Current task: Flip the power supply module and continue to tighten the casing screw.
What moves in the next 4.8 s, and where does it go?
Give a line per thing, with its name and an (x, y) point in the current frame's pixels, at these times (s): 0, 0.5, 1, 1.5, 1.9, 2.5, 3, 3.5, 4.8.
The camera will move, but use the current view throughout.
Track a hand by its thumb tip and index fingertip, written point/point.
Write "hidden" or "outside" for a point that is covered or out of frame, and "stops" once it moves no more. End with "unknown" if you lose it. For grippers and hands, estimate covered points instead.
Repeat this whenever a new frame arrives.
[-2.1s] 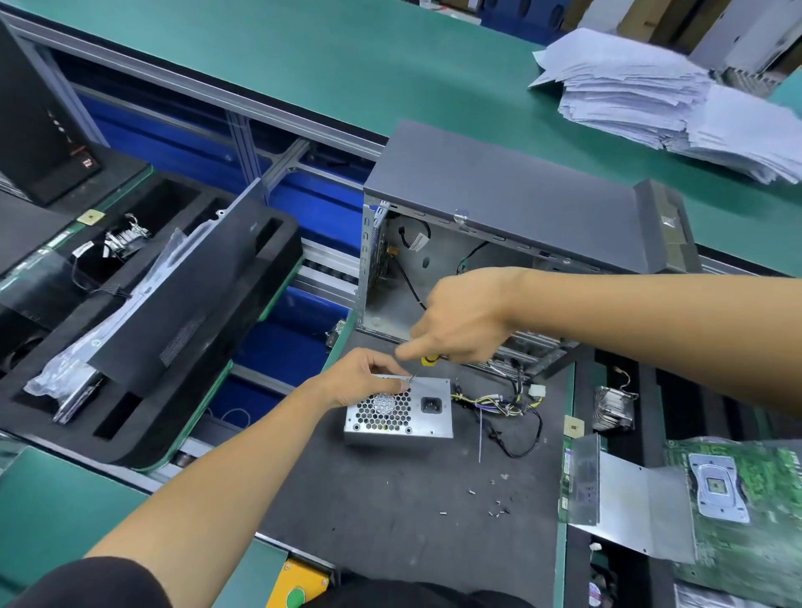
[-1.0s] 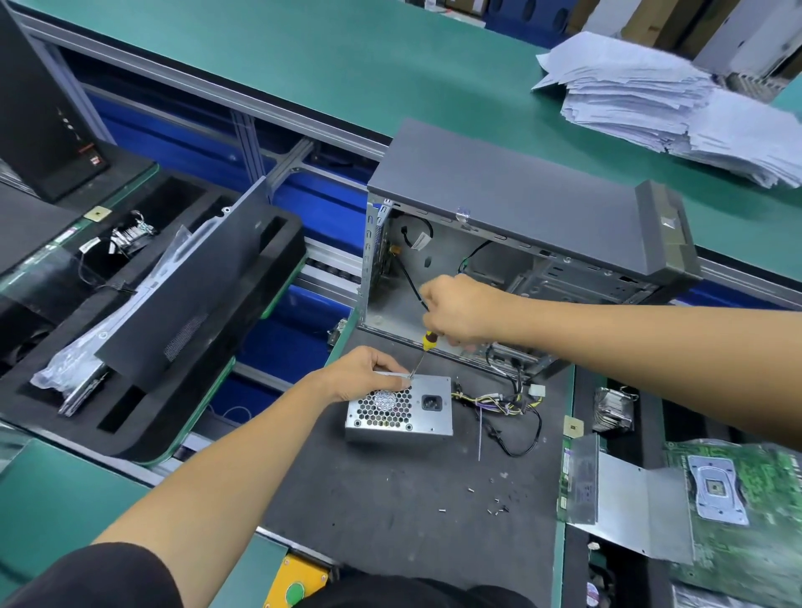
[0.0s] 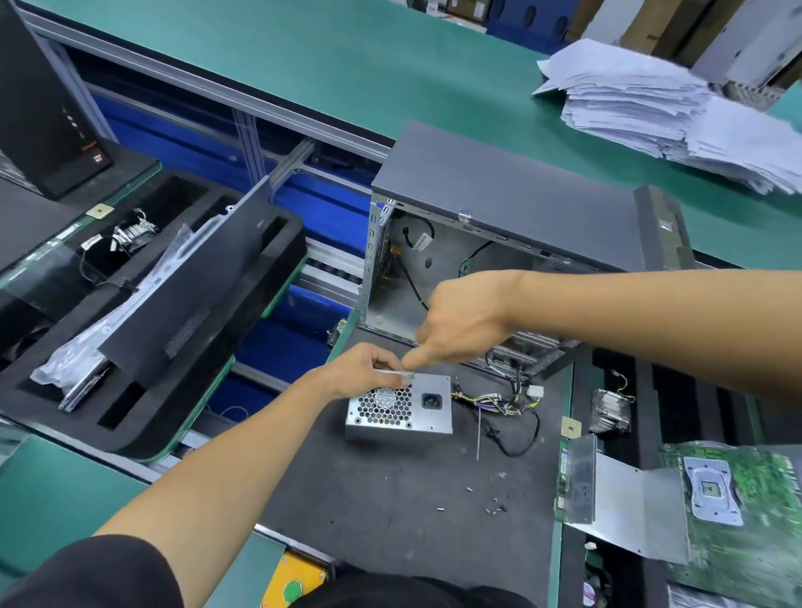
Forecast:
yellow and black screwdriver: (422, 350) (423, 353) (438, 351) (413, 340) (405, 348) (432, 347) (528, 407) (543, 436) (453, 373)
small silver screw: (441, 509) (441, 509) (441, 509) (441, 509) (441, 509) (441, 509) (441, 509) hidden (418, 403)
left hand: (410, 382)/(411, 377) (410, 385)/(410, 380) (408, 385)/(408, 380) (410, 386)/(410, 381) (410, 382)/(409, 379) (411, 384)/(411, 381) (485, 474)/(476, 453) (448, 517)/(447, 507) (416, 409)/(414, 393)
right hand: (433, 346)/(418, 349) (426, 337)/(435, 323) (450, 342)/(450, 333) (414, 333)/(420, 327) (407, 322)/(398, 318) (443, 334)/(450, 326) (547, 393)/(559, 396) (550, 427)/(566, 431) (464, 349)/(472, 346)

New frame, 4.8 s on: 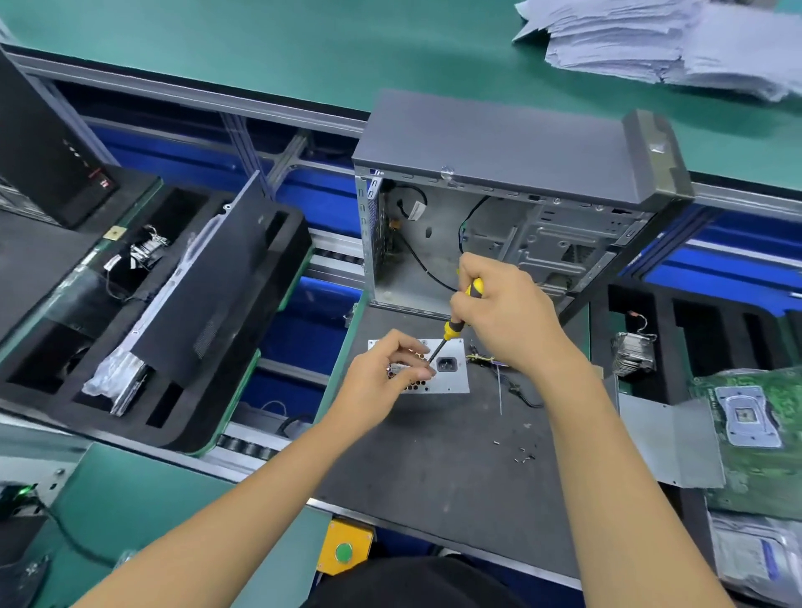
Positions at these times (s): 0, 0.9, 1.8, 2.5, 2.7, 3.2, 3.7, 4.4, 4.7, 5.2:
yellow and black screwdriver: (454, 326) (441, 355) (442, 335) (441, 358) (437, 368) (444, 359) (435, 363) (423, 368) (428, 363) (434, 367)
left hand: (427, 368)/(424, 354) (437, 391)/(430, 375) (442, 361)/(427, 320) (434, 399)/(425, 384) (436, 397)/(426, 381) (435, 396)/(424, 381) (440, 388)/(427, 382) (438, 386)/(426, 378) (439, 387)/(423, 383) (446, 385)/(430, 379)
right hand: (462, 302)/(469, 298) (442, 336)/(450, 328) (437, 349)/(441, 332) (448, 356)/(435, 343) (448, 352)/(421, 359) (449, 339)/(426, 344) (428, 352)/(429, 339) (412, 358)/(389, 351) (423, 337)/(429, 336) (434, 348)/(427, 345)

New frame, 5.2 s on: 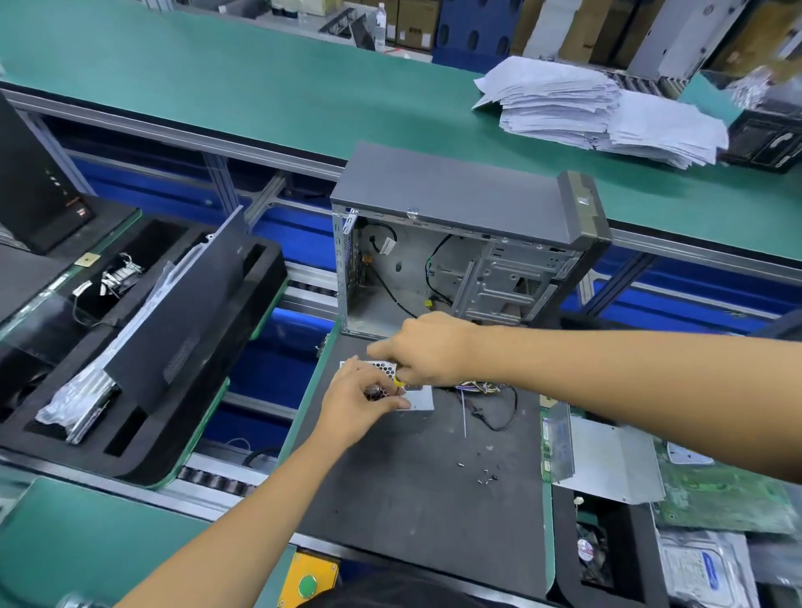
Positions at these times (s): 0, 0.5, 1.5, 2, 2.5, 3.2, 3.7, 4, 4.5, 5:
yellow and black screwdriver: (400, 382) (397, 381) (389, 384) (393, 387) (410, 366) (498, 384) (490, 377) (458, 367) (426, 345) (413, 338)
small silver screw: (460, 465) (460, 465) (460, 465) (460, 465) (460, 465) (427, 433) (401, 408) (385, 392) (373, 374) (371, 373)
left hand: (412, 403)/(397, 399) (403, 401)/(400, 397) (402, 402)/(400, 395) (395, 402)/(402, 400) (409, 417)/(395, 381) (480, 472)/(466, 464) (434, 439)/(441, 442) (372, 390)/(367, 393) (358, 383)/(366, 377) (361, 378)/(361, 374)
right hand: (400, 365)/(394, 362) (391, 363)/(382, 355) (382, 360)/(366, 357) (391, 373)/(382, 378) (414, 349)/(412, 344) (517, 386)/(523, 377) (511, 378)/(516, 368) (476, 366)/(478, 354) (450, 343)/(447, 332) (430, 329)/(434, 328)

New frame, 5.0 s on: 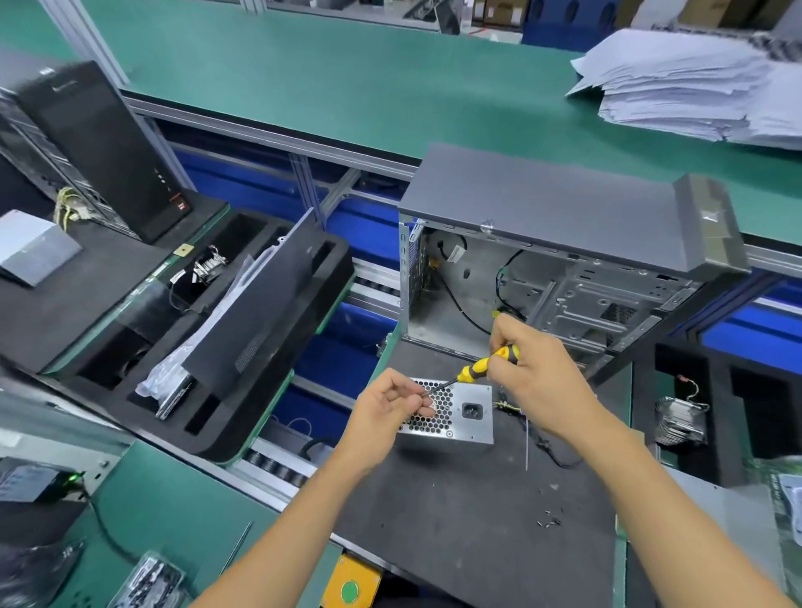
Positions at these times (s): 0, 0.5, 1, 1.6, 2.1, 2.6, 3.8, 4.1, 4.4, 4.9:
yellow and black screwdriver: (476, 370) (445, 353) (416, 337) (412, 341) (409, 328) (412, 332) (405, 356) stops
small silver screw: (427, 394) (405, 379) (404, 378) hidden hidden hidden hidden hidden hidden hidden
left hand: (416, 398)/(417, 395) (403, 383)/(406, 380) (414, 375)/(406, 371) (414, 384)/(406, 380) (419, 354)/(406, 325) (419, 345)/(422, 316) (401, 344)/(411, 347) (428, 346)/(416, 330) (408, 338)/(408, 342) (408, 343)/(416, 328)
right hand: (496, 362)/(502, 361) (456, 347)/(467, 343) (421, 331)/(427, 320) (413, 333)/(422, 323) (404, 330)/(413, 320) (424, 371)/(426, 391) (426, 369)/(428, 389) (426, 367)/(425, 386) (426, 365)/(425, 386) (427, 372)/(426, 391)

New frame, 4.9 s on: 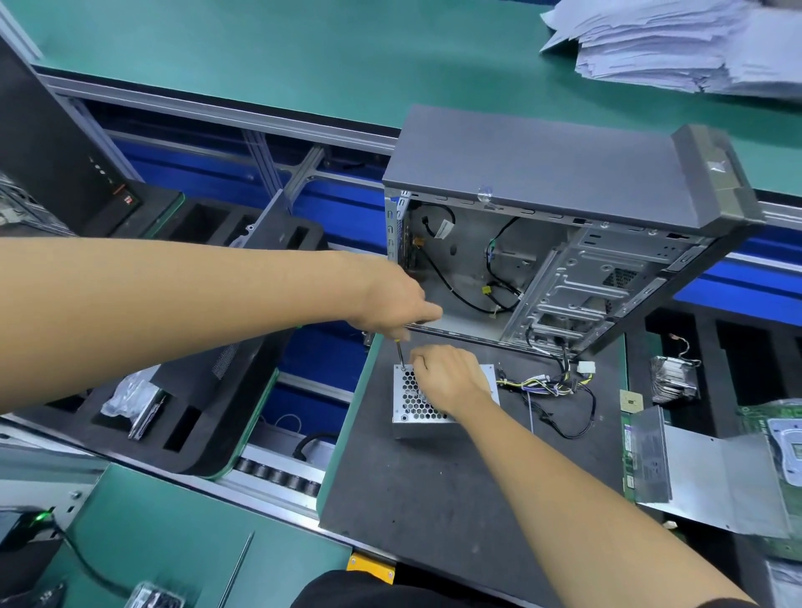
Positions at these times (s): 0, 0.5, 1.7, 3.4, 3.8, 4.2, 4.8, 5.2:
yellow and black screwdriver: (399, 346) (405, 354) (402, 351) (402, 336) (459, 324) (627, 404) (662, 485) (658, 481)
left hand: (406, 330)/(413, 313) (402, 326)/(405, 336) (413, 333)/(410, 325) (397, 338)/(414, 336) (455, 332)/(470, 304) (559, 441)/(556, 422) (564, 488)/(560, 477) (551, 470)/(549, 465)
right hand: (426, 358)/(427, 378) (423, 354)/(423, 379) (426, 357)/(427, 378) (420, 355)/(419, 368) (450, 339)/(465, 331) (609, 401)/(600, 410) (648, 487)/(652, 486) (644, 480)/(654, 481)

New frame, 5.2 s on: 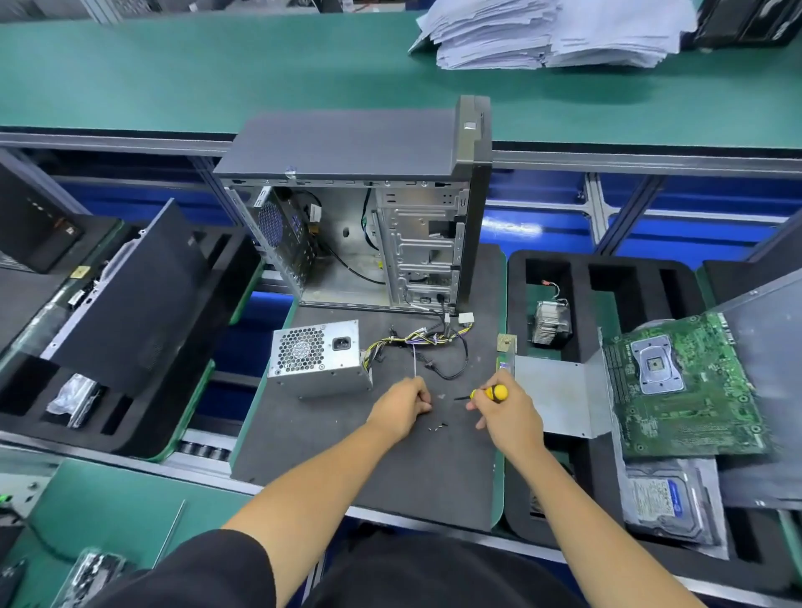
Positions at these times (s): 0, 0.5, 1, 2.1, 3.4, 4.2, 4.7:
yellow and black screwdriver: (489, 395) (492, 396) (489, 388) (404, 360) (263, 314) (246, 330) (239, 331)
left hand: (424, 406)/(423, 403) (453, 433)/(446, 412) (443, 396)/(441, 399) (362, 389)/(365, 390) (265, 361)/(264, 357) (281, 377)/(270, 374) (284, 376)/(264, 375)
right hand: (479, 396)/(485, 396) (482, 399)/(489, 398) (482, 390)/(487, 390) (397, 355)/(407, 366) (252, 315)/(265, 319) (241, 335)/(250, 336) (232, 342)/(231, 339)

